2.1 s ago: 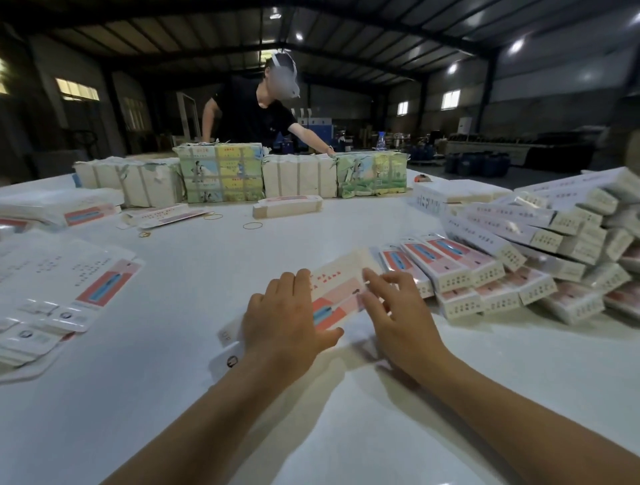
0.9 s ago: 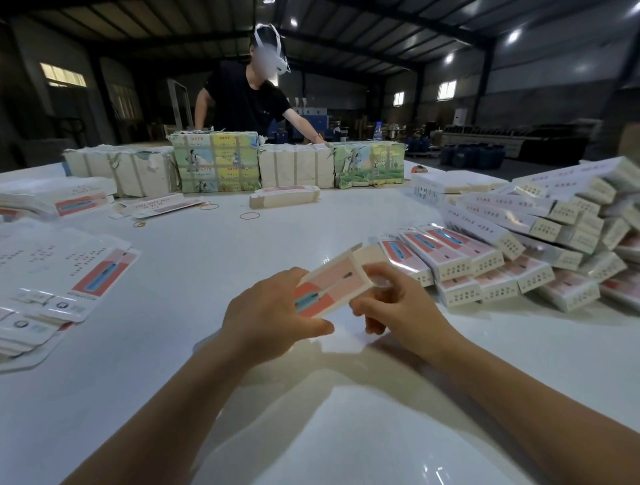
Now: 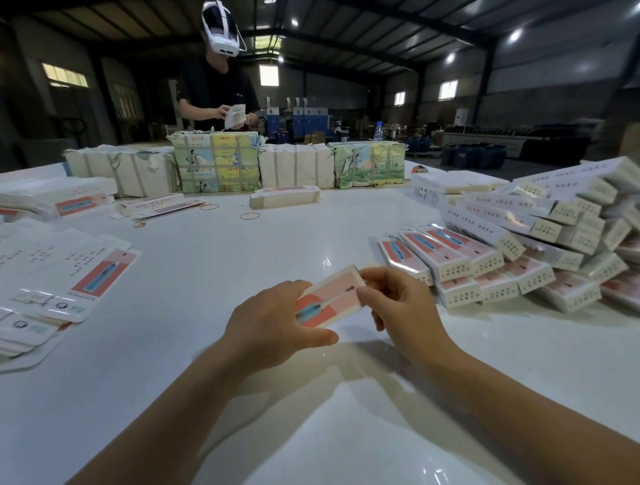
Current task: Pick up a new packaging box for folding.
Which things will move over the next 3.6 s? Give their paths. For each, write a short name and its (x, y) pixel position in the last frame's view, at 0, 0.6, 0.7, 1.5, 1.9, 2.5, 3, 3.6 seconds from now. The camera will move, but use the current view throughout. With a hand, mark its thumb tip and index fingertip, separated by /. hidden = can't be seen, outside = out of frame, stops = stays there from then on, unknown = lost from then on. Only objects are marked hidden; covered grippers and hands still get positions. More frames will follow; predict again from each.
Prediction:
pink and white toothbrush box: (305, 312) (322, 314) (320, 314) (307, 317) (311, 322) (309, 315) (306, 313) (406, 176)
left hand: (337, 333)/(321, 296) (355, 328)/(328, 300) (355, 327)/(327, 299) (347, 315)/(325, 273) (351, 324)/(328, 278) (348, 312)/(320, 274) (337, 317)/(315, 291) (320, 318)/(307, 299)
right hand: (357, 286)/(350, 275) (352, 284)/(348, 276) (351, 287)/(349, 278) (365, 279)/(351, 260) (373, 286)/(345, 277) (351, 284)/(346, 251) (337, 294)/(336, 263) (427, 196)/(431, 181)

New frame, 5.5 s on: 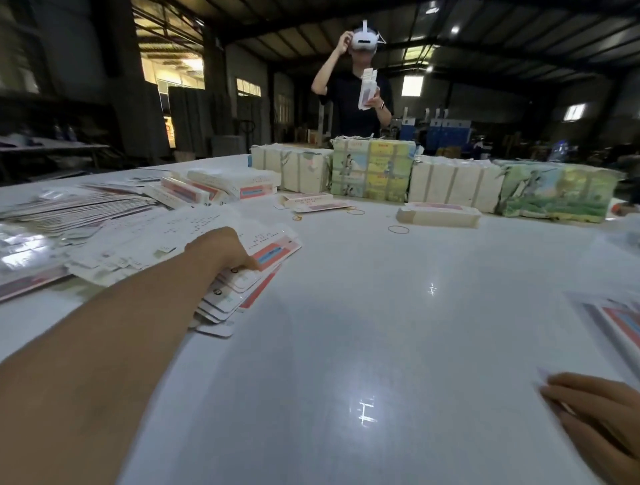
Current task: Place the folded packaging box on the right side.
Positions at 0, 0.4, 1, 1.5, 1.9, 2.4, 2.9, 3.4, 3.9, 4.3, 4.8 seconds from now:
pink and white toothbrush box: hidden hidden (249, 237) (545, 382) (612, 410) (594, 410) (600, 414) (622, 391) (615, 411) (606, 417) (632, 426)

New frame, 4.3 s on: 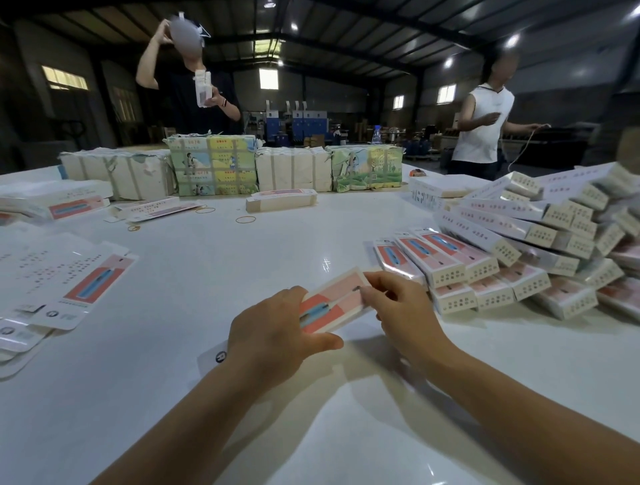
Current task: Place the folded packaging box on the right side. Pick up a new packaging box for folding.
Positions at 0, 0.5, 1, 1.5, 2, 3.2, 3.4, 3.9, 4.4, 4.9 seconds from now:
pink and white toothbrush box: (305, 315) (323, 315) (311, 312) (310, 312) (314, 312) (545, 126) (542, 168) (537, 171) stops
left hand: (342, 334)/(313, 299) (362, 335)/(329, 300) (346, 331)/(317, 296) (341, 329)/(312, 284) (349, 330)/(317, 289) (332, 321)/(322, 324) (327, 327)/(322, 325) (325, 322)/(321, 310) (172, 261)/(155, 260) (77, 290)/(24, 282)
right hand: (361, 284)/(346, 280) (361, 276)/(356, 269) (366, 269)/(350, 271) (378, 277)/(361, 255) (359, 277)/(347, 261) (565, 117)/(576, 135) (555, 156)/(576, 180) (352, 266)/(344, 270) (345, 336)/(334, 329) (347, 339)/(340, 334)

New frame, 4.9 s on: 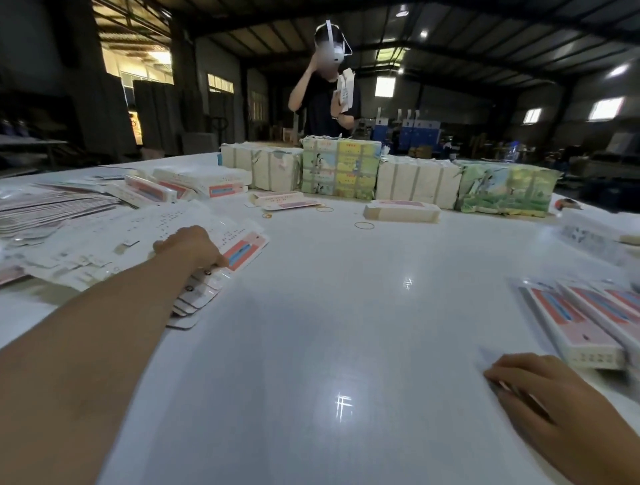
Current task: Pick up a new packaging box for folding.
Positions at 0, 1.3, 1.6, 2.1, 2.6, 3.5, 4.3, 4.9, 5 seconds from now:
pink and white toothbrush box: (225, 248) (447, 353) (429, 346) (440, 346) (440, 335) (451, 364) (485, 372) (477, 358) (480, 359)
left hand: (231, 264)/(197, 248) (511, 394)/(471, 316) (496, 379)/(456, 303) (491, 374)/(464, 328) (493, 375)/(455, 333) (505, 396)/(465, 348) (565, 418)/(503, 344) (546, 394)/(501, 317) (548, 402)/(496, 325)
right hand: (503, 399)/(490, 388) (552, 345)/(581, 301) (526, 357)/(511, 329) (521, 387)/(515, 368) (549, 352)/(537, 334) (533, 358)/(518, 357) (558, 344)/(558, 303) (585, 338)/(578, 296) (589, 343)/(582, 301)

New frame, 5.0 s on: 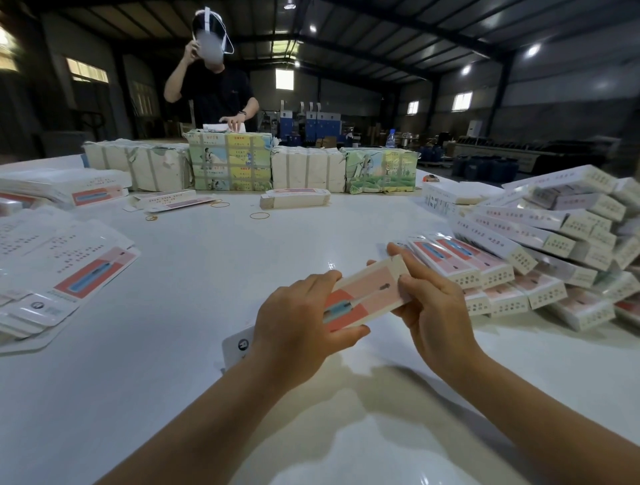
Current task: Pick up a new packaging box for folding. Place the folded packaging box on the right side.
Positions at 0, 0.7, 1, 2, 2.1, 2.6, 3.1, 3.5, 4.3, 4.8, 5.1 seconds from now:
pink and white toothbrush box: (330, 308) (326, 306) (319, 311) outside (629, 172) stops
pink and white toothbrush box: (74, 272) (74, 272) (74, 272) (74, 272) (74, 272) (74, 272) (74, 272) (68, 259) (311, 308) (317, 306) (301, 300)
left hand: (371, 327)/(341, 279) (370, 319)/(340, 270) (353, 331)/(335, 283) (341, 319)/(337, 297) (338, 323)/(338, 299) (317, 312)/(324, 308) (131, 268)/(81, 254) (82, 275)/(21, 255) (283, 285)/(293, 290) (351, 335)/(320, 272) (333, 320)/(296, 262)
right hand: (400, 277)/(388, 246) (375, 283)/(386, 241) (357, 318)/(376, 240) outside outside (343, 313)/(340, 319) (345, 324)/(334, 310) (351, 333)/(340, 322) (373, 284)/(371, 280) (370, 281)/(389, 239) (358, 286)/(351, 268)

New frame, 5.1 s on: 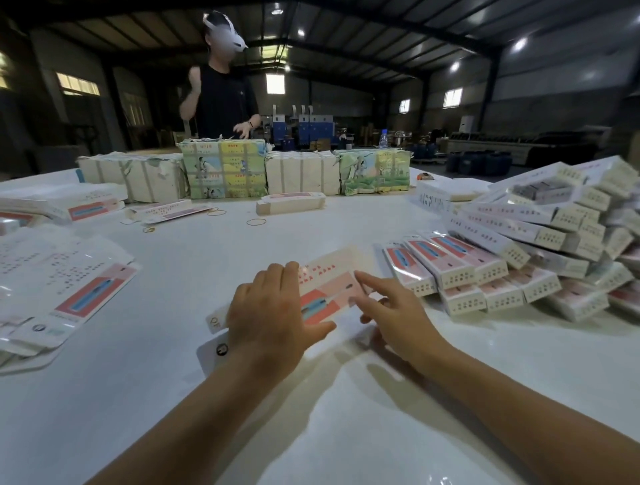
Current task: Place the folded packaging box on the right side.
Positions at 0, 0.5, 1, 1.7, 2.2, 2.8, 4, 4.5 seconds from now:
pink and white toothbrush box: (300, 305) (302, 307) (289, 300) (301, 315) (304, 321) (319, 319) (310, 321) (297, 314)
left hand: (333, 323)/(293, 268) (324, 336)/(301, 275) (315, 320)/(303, 291) (330, 330)/(318, 304) (334, 333)/(317, 304) (356, 330)/(336, 305) (347, 334)/(326, 293) (331, 331)/(315, 289)
right hand: (355, 289)/(348, 271) (353, 313)/(349, 295) (375, 282)/(376, 259) (361, 295)/(380, 245) (360, 297)/(344, 288) (363, 283)/(355, 282) (358, 285)/(351, 281) (344, 317)/(360, 238)

